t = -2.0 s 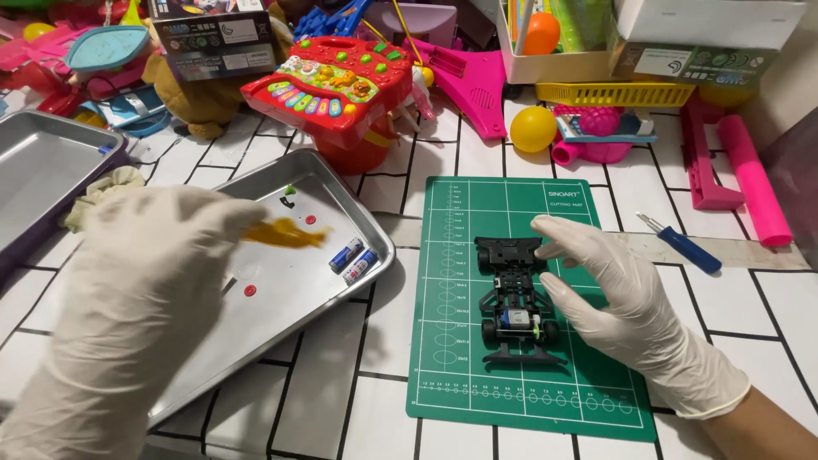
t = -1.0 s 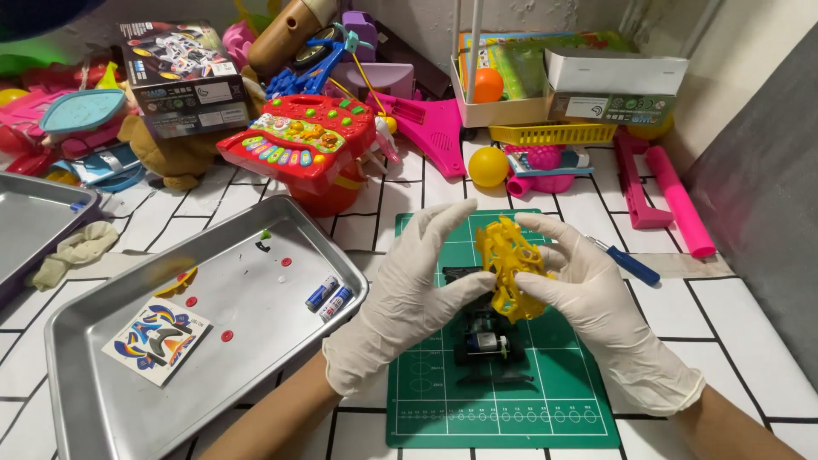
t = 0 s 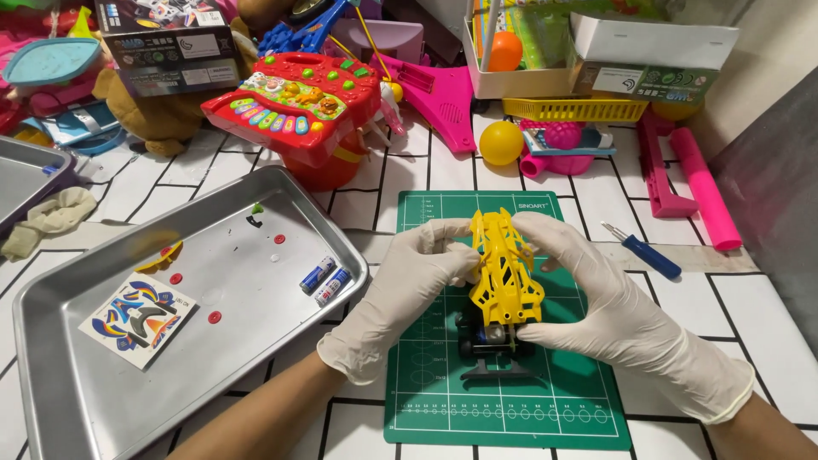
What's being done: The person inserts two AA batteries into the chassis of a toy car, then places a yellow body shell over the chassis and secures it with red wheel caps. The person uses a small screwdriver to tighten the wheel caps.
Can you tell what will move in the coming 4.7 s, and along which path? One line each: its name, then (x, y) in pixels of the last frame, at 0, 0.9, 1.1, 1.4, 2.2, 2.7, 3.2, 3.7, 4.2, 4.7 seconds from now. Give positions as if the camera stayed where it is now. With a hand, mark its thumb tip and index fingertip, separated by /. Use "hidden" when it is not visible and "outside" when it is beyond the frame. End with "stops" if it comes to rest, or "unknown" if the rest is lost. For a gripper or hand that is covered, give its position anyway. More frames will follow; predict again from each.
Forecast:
yellow toy car body shell: (504, 270) (508, 283) (513, 288) (502, 303) (496, 297) (491, 291) (492, 286) stops
black toy car chassis: (492, 323) (492, 323) (495, 318) (494, 316) (489, 295) (488, 290) (488, 286) (492, 291) stops
left hand: (473, 258)/(485, 231) (454, 243)/(468, 235) (473, 275)/(448, 233) (470, 276)/(460, 254) (460, 230)/(472, 225) (455, 233)/(475, 219) (457, 237)/(477, 218) (460, 232)/(471, 244) (500, 307)/(471, 227) (495, 299)/(461, 222)
right hand: (520, 331)/(515, 222) (537, 327)/(511, 235) (545, 321)/(511, 240) (531, 352)/(500, 259) (519, 354)/(495, 272) (503, 335)/(497, 270) (503, 328)/(496, 261) (512, 349)/(500, 258) stops

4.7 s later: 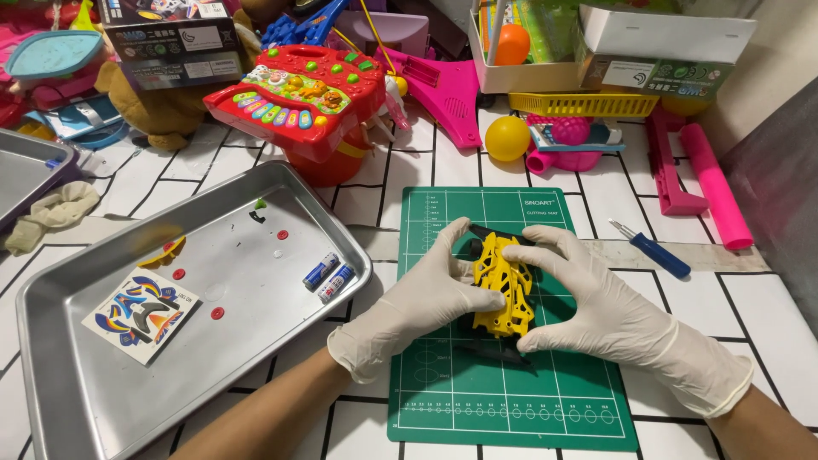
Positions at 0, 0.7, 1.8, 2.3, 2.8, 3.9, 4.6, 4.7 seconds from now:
small black plastic clip: (257, 216) (257, 216) (257, 216) (257, 216) (257, 216) hidden (535, 288) (534, 292)
left hand: (502, 299)/(467, 219) (503, 305)/(476, 228) (505, 302)/(478, 234) (505, 301)/(478, 236) (409, 250)/(395, 237) (256, 210)/(269, 217) (523, 311)/(517, 261) (525, 307)/(516, 265)
right hand: (518, 347)/(504, 252) (517, 346)/(498, 260) (510, 345)/(495, 260) (507, 342)/(497, 258) (504, 341)/(498, 259) (505, 338)/(499, 252) (535, 298)/(526, 276) (533, 299)/(526, 280)

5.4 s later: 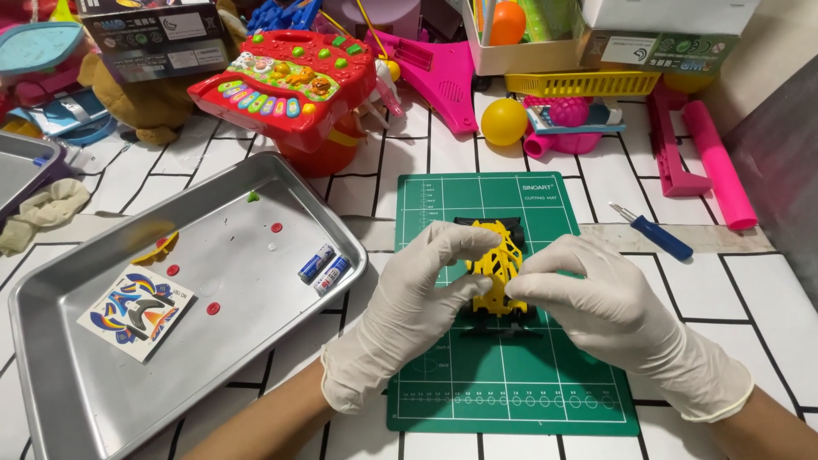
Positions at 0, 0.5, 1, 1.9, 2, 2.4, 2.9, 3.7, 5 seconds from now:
small black plastic clip: (509, 295) (493, 309) hidden hidden hidden hidden hidden hidden hidden
right hand: (523, 290)/(512, 284) (516, 299)/(493, 311) (505, 311)/(489, 307) (501, 314)/(497, 306) (505, 315)/(505, 308) (507, 311)/(513, 311) (504, 311)/(513, 319) (502, 310)/(516, 319) (504, 303)/(518, 316)

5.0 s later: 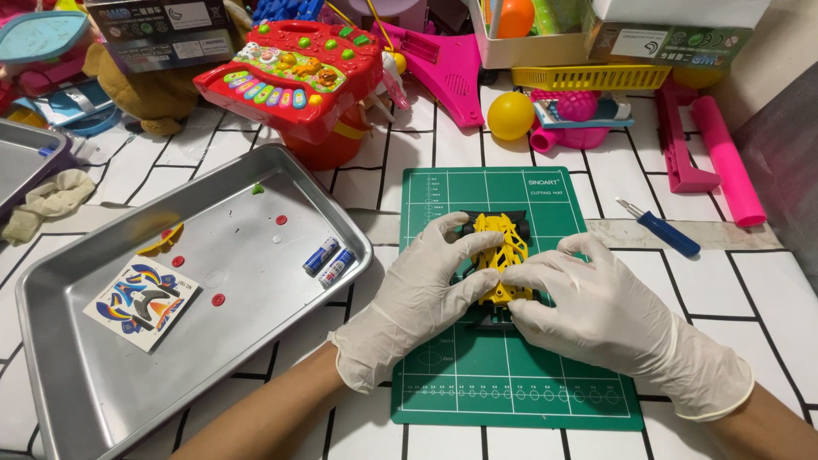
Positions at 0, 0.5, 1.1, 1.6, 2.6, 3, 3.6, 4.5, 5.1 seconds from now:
small yellow spoiler: (161, 240) (161, 240) (161, 240) (161, 240) (161, 240) (161, 240) (182, 234) (210, 225) (535, 268)
left hand: (494, 275)/(496, 237) (494, 277)/(496, 238) (492, 276)/(497, 237) (492, 276)/(496, 237) (479, 257)/(483, 225) (481, 252)/(476, 246) (187, 229)/(181, 233) (191, 229)/(210, 223) (511, 269)/(522, 253)
right hand: (514, 297)/(527, 310) (513, 296)/(528, 312) (515, 298)/(529, 310) (515, 298)/(527, 310) (543, 262)/(536, 223) (551, 259)/(551, 183) (551, 270)/(555, 180) (547, 265)/(546, 186) (538, 314)/(533, 243)

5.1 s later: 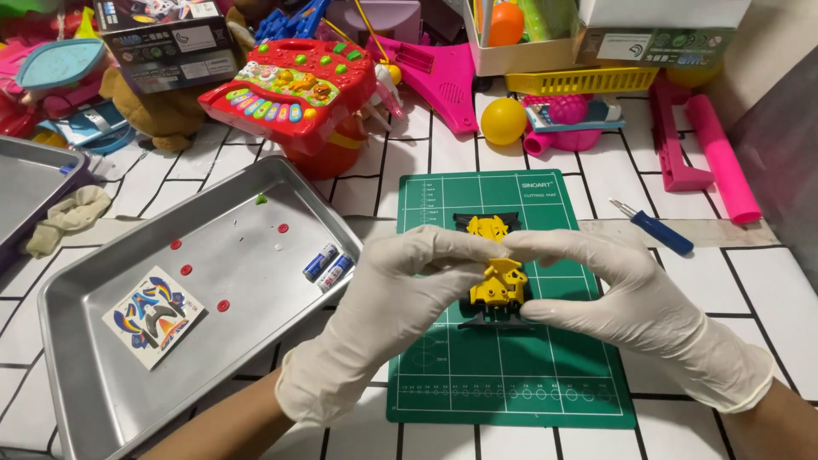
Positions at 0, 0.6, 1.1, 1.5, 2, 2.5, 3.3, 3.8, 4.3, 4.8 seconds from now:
small yellow spoiler: (504, 266) (508, 264) (497, 286) stops
left hand: (489, 268)/(499, 253) (493, 282)/(499, 232) (491, 286)/(494, 278) (485, 284)/(488, 279) (487, 292)/(487, 285) (486, 296)/(482, 293) (486, 291)/(480, 289) (487, 288)/(481, 288) stops
right hand: (522, 312)/(514, 243) (523, 267)/(523, 259) (514, 283)/(509, 277) (510, 286)/(508, 280) (511, 288)/(505, 283) (511, 288)/(506, 287) (510, 283)/(507, 284) (512, 280)/(508, 283) stops

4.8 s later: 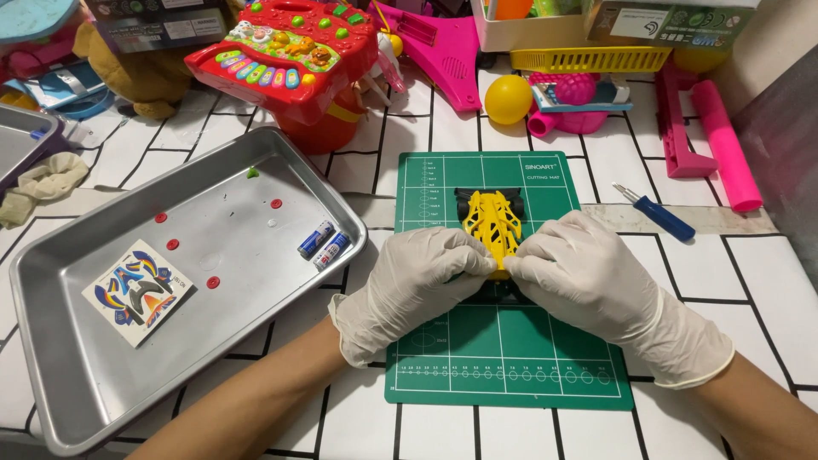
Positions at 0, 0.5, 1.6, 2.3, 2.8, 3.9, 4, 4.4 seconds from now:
left hand: (490, 265)/(483, 267) (490, 265)/(483, 267) (484, 263)/(489, 258) (481, 269)/(485, 262) (477, 268)/(490, 259) (491, 267)/(485, 243) (480, 258)/(481, 232) (412, 186)/(420, 201)
right hand: (510, 259)/(511, 264) (510, 258)/(511, 266) (516, 264)/(517, 251) (512, 275)/(521, 254) (516, 266)/(508, 255) (579, 203)/(584, 179) (611, 191)/(614, 161) (644, 208)/(638, 192)

